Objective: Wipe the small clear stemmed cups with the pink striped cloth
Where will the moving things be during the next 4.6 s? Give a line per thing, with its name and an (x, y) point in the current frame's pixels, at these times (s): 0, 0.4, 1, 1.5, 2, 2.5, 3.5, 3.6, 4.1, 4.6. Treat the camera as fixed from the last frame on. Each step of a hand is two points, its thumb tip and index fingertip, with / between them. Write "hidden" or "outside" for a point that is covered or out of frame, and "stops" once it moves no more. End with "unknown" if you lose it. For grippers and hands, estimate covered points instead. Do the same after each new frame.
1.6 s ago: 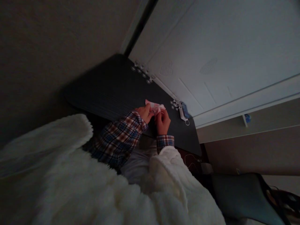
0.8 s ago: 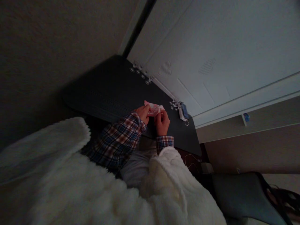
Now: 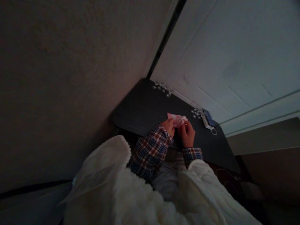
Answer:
left hand: (173, 128)/(175, 124) (175, 126)/(175, 124) (177, 125)/(175, 123) (177, 126)/(175, 122) (177, 125)/(176, 123) (176, 126)/(175, 121) (172, 125)/(174, 120) (174, 125)/(174, 119) (174, 124)/(175, 121) (178, 124)/(175, 123)
right hand: (183, 125)/(181, 124) (184, 124)/(181, 124) (184, 124)/(180, 122) (184, 124)/(181, 122) (184, 124)/(181, 122) (185, 124)/(181, 123) (186, 123)/(183, 124) (187, 123)/(184, 124) (189, 123)/(185, 123) (190, 123)/(187, 123)

